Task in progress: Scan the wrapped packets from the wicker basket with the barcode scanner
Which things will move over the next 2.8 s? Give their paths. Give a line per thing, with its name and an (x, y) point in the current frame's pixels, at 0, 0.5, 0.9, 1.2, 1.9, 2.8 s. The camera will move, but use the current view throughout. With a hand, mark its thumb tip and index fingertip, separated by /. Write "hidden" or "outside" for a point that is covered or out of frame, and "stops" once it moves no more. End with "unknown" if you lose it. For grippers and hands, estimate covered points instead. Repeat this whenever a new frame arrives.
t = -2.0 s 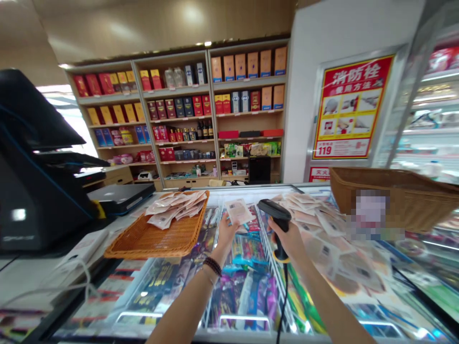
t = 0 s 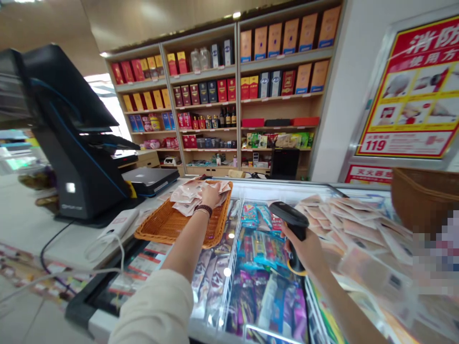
clear-wrapped flat snack packet: hidden hidden (183, 196) (202, 198) (252, 205) (251, 210)
right hand: (280, 223)/(285, 233) (279, 225)/(283, 233) (279, 225)/(284, 236) (283, 225)/(287, 236) (287, 229)/(294, 240) (290, 233)/(298, 243)

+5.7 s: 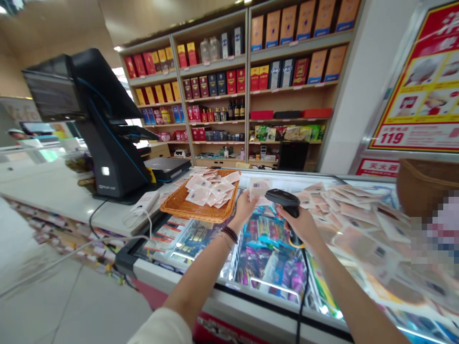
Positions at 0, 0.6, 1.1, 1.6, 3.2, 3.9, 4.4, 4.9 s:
black handheld barcode scanner: (285, 202) (281, 205) (293, 203) (357, 209) (257, 202) (263, 200) (275, 205) (278, 211)
clear-wrapped flat snack packet: (260, 190) (257, 198) (264, 191) (342, 185) hidden hidden hidden hidden
clear-wrapped flat snack packet: hidden hidden hidden hidden hidden (235, 185) (252, 195) hidden
left hand: (260, 198)/(257, 194) (259, 205)/(258, 201) (270, 196)/(263, 191) (338, 182)/(337, 183) unknown
right hand: (276, 207)/(282, 214) (276, 211)/(282, 220) (288, 209)/(292, 219) (344, 213)/(346, 229) (252, 209)/(257, 218) (256, 208)/(260, 216) (270, 211)/(275, 221) (274, 218)/(280, 228)

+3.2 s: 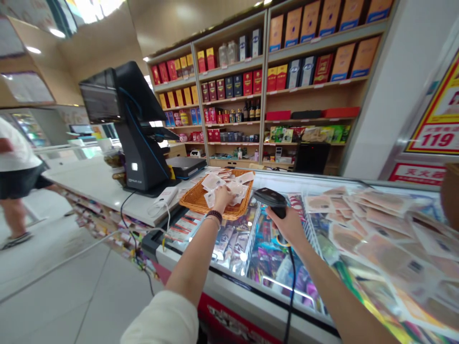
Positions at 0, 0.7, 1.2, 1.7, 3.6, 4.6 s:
black handheld barcode scanner: (273, 201) (279, 199) (291, 204) (293, 211) (340, 202) (285, 204)
clear-wrapped flat snack packet: hidden (250, 183) (267, 194) hidden (348, 221) (348, 221)
right hand: (266, 207)/(271, 217) (271, 206)/(275, 214) (285, 211)/(291, 221) (289, 218)/(295, 229) (328, 207)/(331, 219) (279, 210)/(284, 218)

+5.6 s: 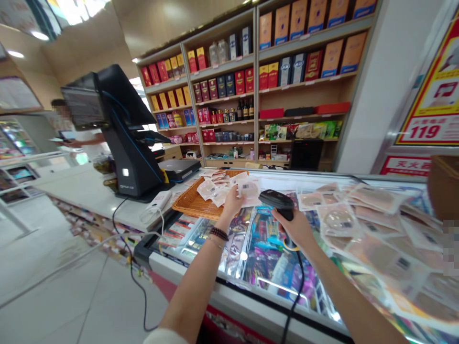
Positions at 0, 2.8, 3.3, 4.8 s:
black handheld barcode scanner: (278, 203) (268, 196) (266, 200) (273, 201)
clear-wrapped flat snack packet: (248, 192) (379, 199) stops
clear-wrapped flat snack packet: hidden hidden (208, 184) (242, 185)
right hand: (272, 210)/(277, 221) (262, 201)/(266, 208) (260, 205)/(265, 212) (268, 208)/(272, 214)

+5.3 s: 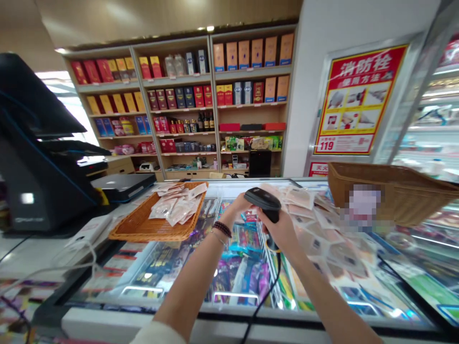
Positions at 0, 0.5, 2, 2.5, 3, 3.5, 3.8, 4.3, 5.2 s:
black handheld barcode scanner: (265, 203) (261, 201) (226, 210) (226, 210) (225, 210) (226, 208) (225, 209) (225, 209) (272, 203)
clear-wrapped flat snack packet: (269, 191) (310, 233) (310, 233) (310, 233) (310, 233) (310, 233) (310, 233) (310, 233) hidden
clear-wrapped flat snack packet: hidden hidden hidden (164, 208) (185, 200) (201, 199) (201, 200) (200, 201) hidden
right hand: (256, 209)/(260, 220) (252, 206)/(257, 218) (220, 217)/(225, 221) (221, 217)/(226, 221) (219, 218)/(224, 222) (219, 215)/(225, 223) (219, 217)/(223, 224) (219, 216)/(224, 225) (263, 209)/(266, 221)

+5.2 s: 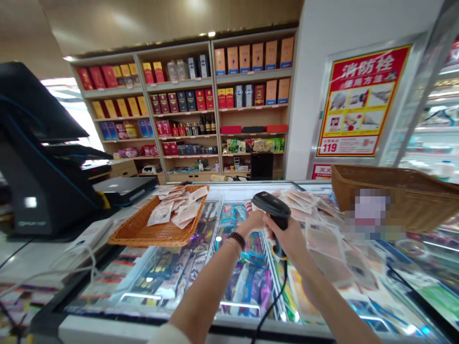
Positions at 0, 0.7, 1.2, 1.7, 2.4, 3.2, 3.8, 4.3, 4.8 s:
black handheld barcode scanner: (273, 208) (220, 201) (212, 217) (216, 216) (215, 215) (215, 214) (224, 209) (281, 197) (324, 200)
clear-wrapped flat snack packet: hidden hidden (190, 214) (186, 209) (176, 209) (196, 203) (199, 204) (251, 196) (271, 205)
right hand: (264, 214)/(268, 227) (211, 208)/(217, 216) (205, 224)/(212, 230) (209, 223)/(214, 229) (208, 223)/(214, 228) (208, 222)/(215, 230) (216, 215)/(222, 222) (269, 198)/(274, 208) (310, 202)/(314, 214)

